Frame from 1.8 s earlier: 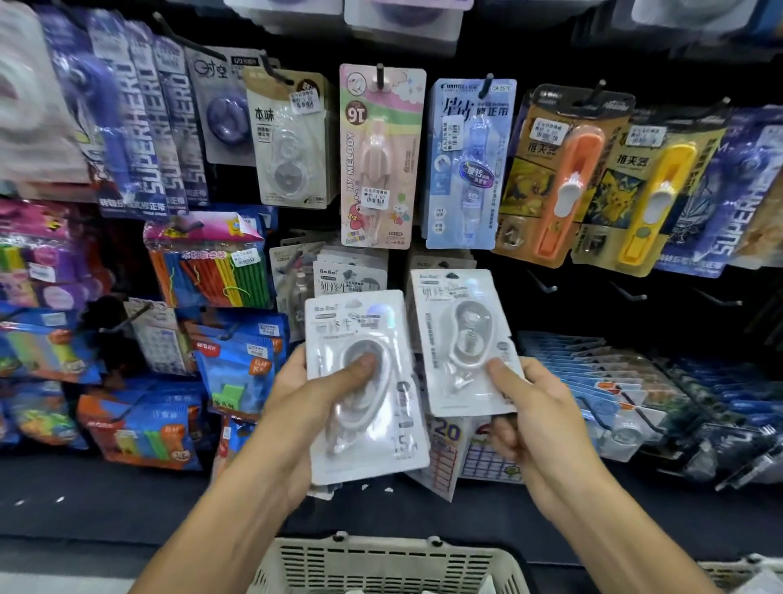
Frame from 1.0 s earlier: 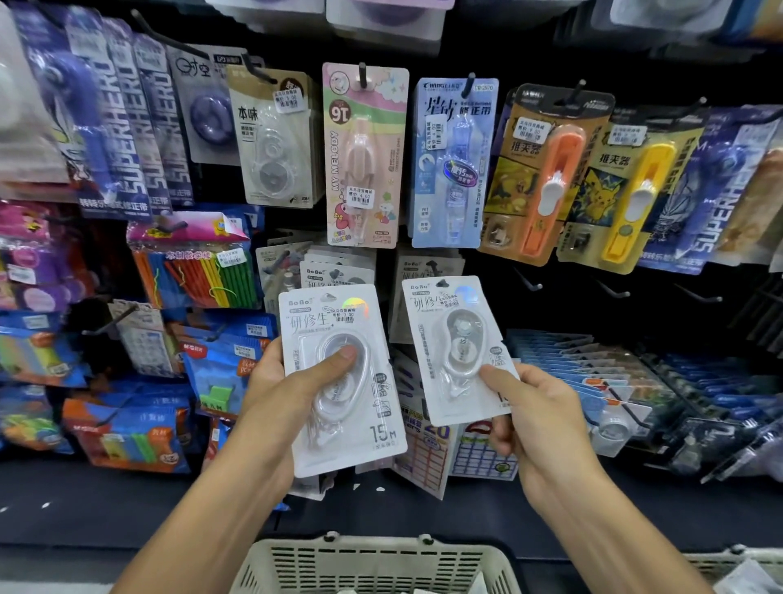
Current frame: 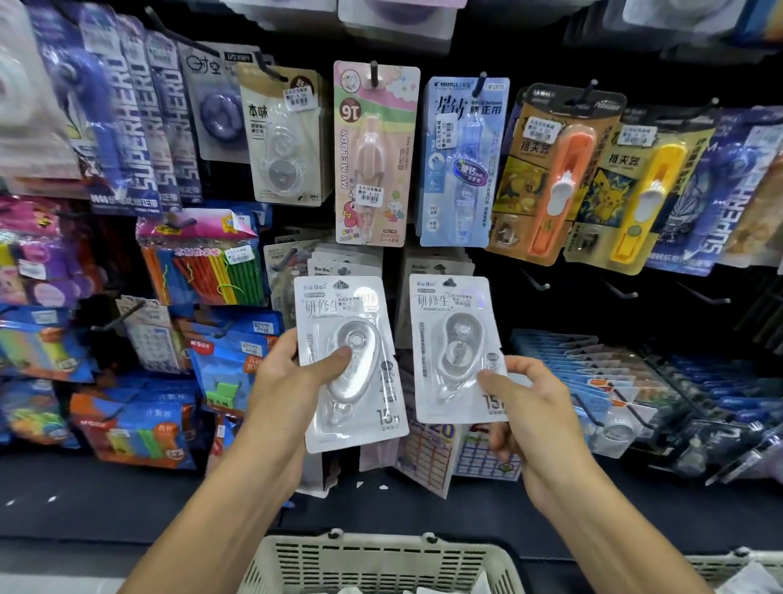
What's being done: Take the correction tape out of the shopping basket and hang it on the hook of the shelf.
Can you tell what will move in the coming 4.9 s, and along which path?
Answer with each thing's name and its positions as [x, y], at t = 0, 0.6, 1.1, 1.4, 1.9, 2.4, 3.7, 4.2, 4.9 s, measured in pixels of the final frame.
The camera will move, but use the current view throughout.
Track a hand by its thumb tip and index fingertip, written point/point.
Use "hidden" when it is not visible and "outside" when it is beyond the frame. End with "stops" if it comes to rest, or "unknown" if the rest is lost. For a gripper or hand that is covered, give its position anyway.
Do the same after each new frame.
white correction tape pack: [458, 348] [443, 282] hidden hidden hidden hidden hidden hidden hidden
white correction tape pack: [350, 361] [419, 359] [452, 350] [460, 344] [441, 311] stops
left hand: [349, 352]/[342, 325] [383, 367]/[388, 343] [355, 349]/[356, 326] [357, 352]/[359, 328] [366, 450]/[368, 433] outside outside outside outside
right hand: [479, 375]/[483, 368] [453, 381]/[460, 354] [498, 368]/[494, 356] [498, 366]/[493, 346] [410, 538]/[407, 521] outside outside outside outside

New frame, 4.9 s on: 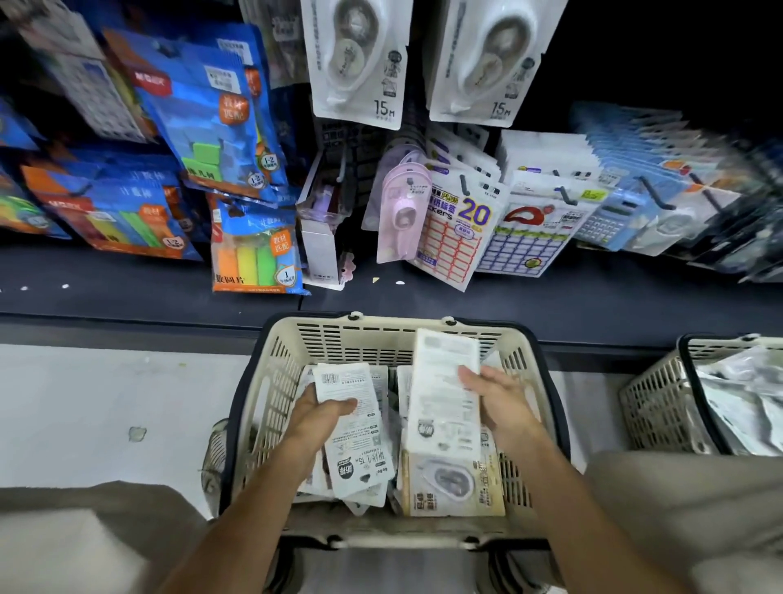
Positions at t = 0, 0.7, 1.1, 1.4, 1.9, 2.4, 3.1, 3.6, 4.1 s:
stack of white correction tape packs: [354, 429] [353, 427] [343, 434] [363, 427] [436, 267] [438, 198] [403, 235] [314, 167] [344, 180]
white correction tape pack: hidden hidden hidden hidden hidden [521, 83] [531, 73] [547, 33] [502, 8]
left hand: [359, 403]/[354, 387] [365, 406]/[362, 397] [356, 415]/[342, 396] [381, 397]/[367, 386] [445, 317]/[438, 211] [360, 161]/outside [444, 143]/[423, 123] [332, 36]/outside [355, 54]/[330, 8]
right hand: [449, 382]/[448, 378] [455, 418]/[480, 388] [473, 405]/[482, 399] [448, 384]/[446, 384] [516, 224]/[479, 252] [549, 145]/[488, 105] [534, 145]/[513, 89] [551, 53]/[548, 51] [493, 19]/[515, 60]

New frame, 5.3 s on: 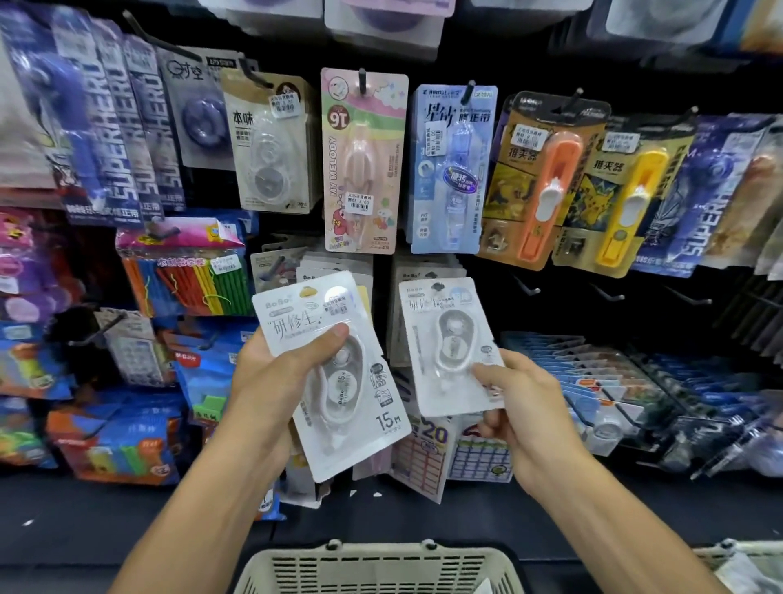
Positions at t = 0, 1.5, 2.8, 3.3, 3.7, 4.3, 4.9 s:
stack of white correction tape packs: [333, 374] [431, 338] stops
yellow correction tape pack: hidden [354, 378] [493, 311] stops
left hand: [343, 333]/[330, 313] [363, 343]/[362, 321] outside outside outside outside outside
right hand: [474, 374]/[471, 358] [430, 378]/[437, 356] outside outside outside [380, 570]/[381, 593] outside

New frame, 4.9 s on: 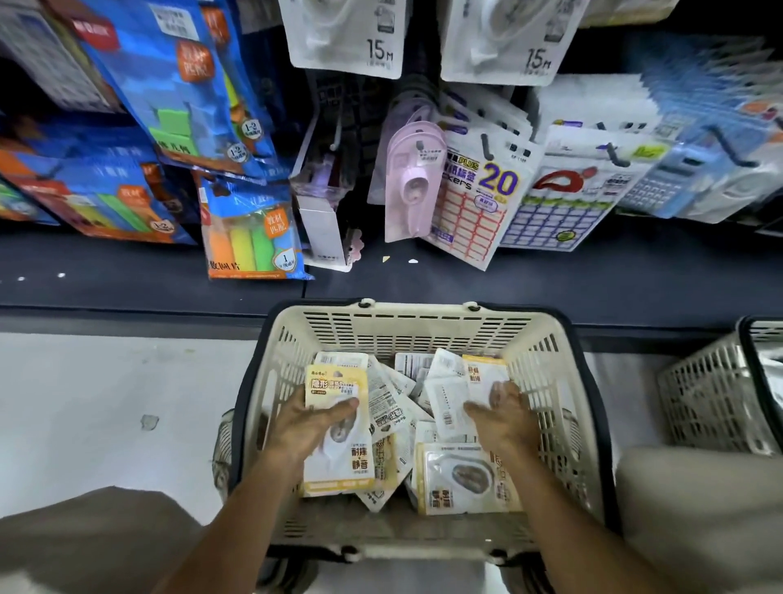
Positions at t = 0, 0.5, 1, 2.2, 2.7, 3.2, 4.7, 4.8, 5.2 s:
yellow correction tape pack: hidden hidden hidden [637, 271] outside outside hidden hidden hidden
yellow correction tape pack: hidden hidden hidden hidden [377, 62] [428, 54] [498, 56] [527, 75] [635, 27]
stack of yellow correction tape packs: [336, 429] [384, 431] [364, 428] [508, 328] hidden hidden hidden hidden hidden
left hand: [358, 405]/[343, 395] [372, 374]/[387, 392] [380, 408]/[364, 396] [543, 257]/[512, 203] outside outside outside outside outside
right hand: [464, 406]/[494, 391] [362, 430]/[388, 394] [456, 483]/[444, 440] [703, 198]/[708, 75] outside outside outside outside [649, 31]/[621, 73]

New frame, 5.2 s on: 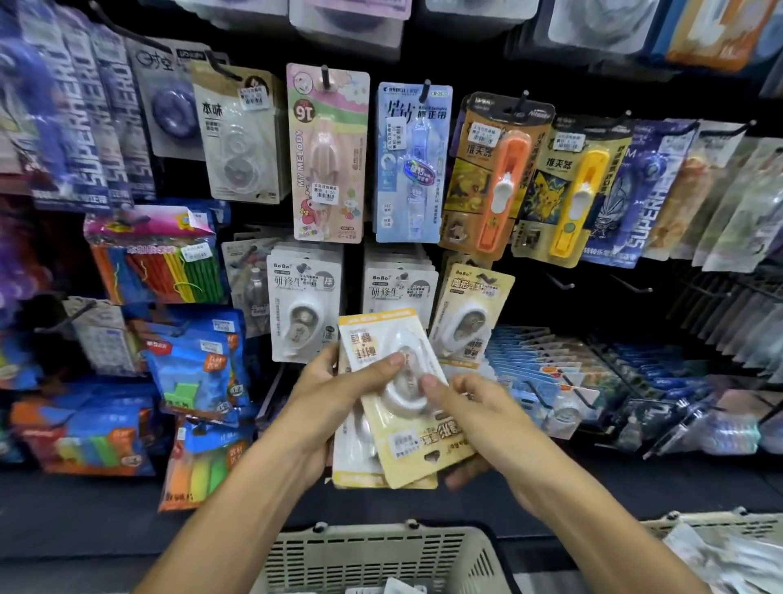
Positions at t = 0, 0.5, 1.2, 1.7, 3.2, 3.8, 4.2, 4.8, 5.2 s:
yellow correction tape pack: [406, 394] [499, 354] [451, 357] [500, 335] hidden hidden hidden hidden hidden
stack of yellow correction tape packs: hidden [370, 389] [375, 389] [366, 375] [476, 311] stops
white correction tape pack: hidden hidden hidden hidden [406, 382] [445, 338] [434, 389] [418, 336] [414, 337]
left hand: [400, 362]/[384, 343] [393, 378]/[384, 354] [397, 357]/[387, 341] [382, 342]/[369, 324] [400, 340]/[401, 316] [400, 324]/[396, 307] [396, 315]/[398, 293] [331, 305]/[335, 280] [364, 320]/[371, 294]
right hand: [405, 402]/[414, 401] [553, 315]/[536, 314] [465, 363]/[463, 349] [523, 338]/[510, 326] [426, 380]/[428, 356] [481, 357]/[496, 307] [449, 399]/[456, 398] [437, 358]/[427, 357] [425, 358]/[420, 353]

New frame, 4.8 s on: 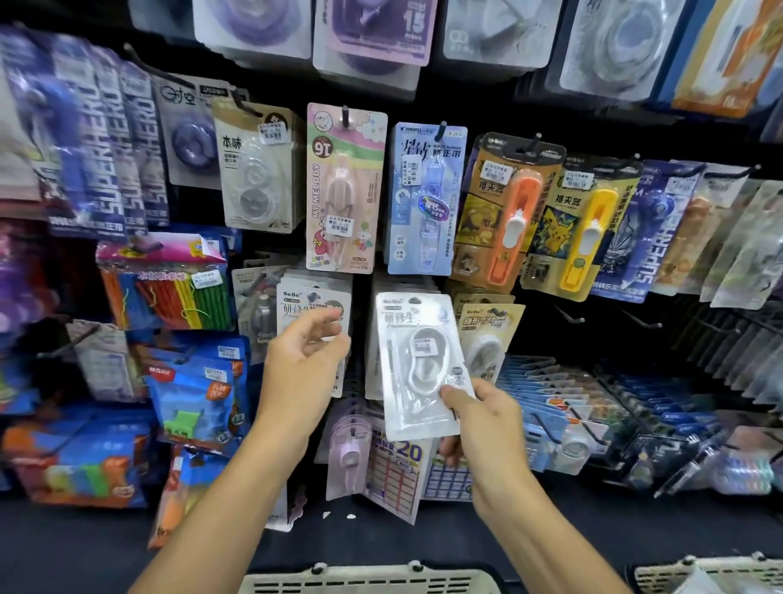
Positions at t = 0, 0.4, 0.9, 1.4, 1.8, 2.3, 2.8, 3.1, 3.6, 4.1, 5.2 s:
white correction tape pack: [423, 365] [420, 366] [404, 350] [406, 348] [417, 357] stops
bunch of mixed correction tape packs: hidden hidden hidden hidden outside outside outside outside outside outside [466, 546]
left hand: [342, 336]/[347, 312] [375, 353]/[383, 327] [364, 367]/[367, 323] [361, 413]/[365, 369] [326, 547]/[334, 529] outside outside outside outside outside [449, 512]/[487, 499]
right hand: [448, 392]/[438, 391] [435, 392]/[430, 387] [416, 378]/[391, 322] [397, 390]/[408, 332] [413, 561]/[412, 537] outside outside outside outside outside [466, 489]/[428, 465]

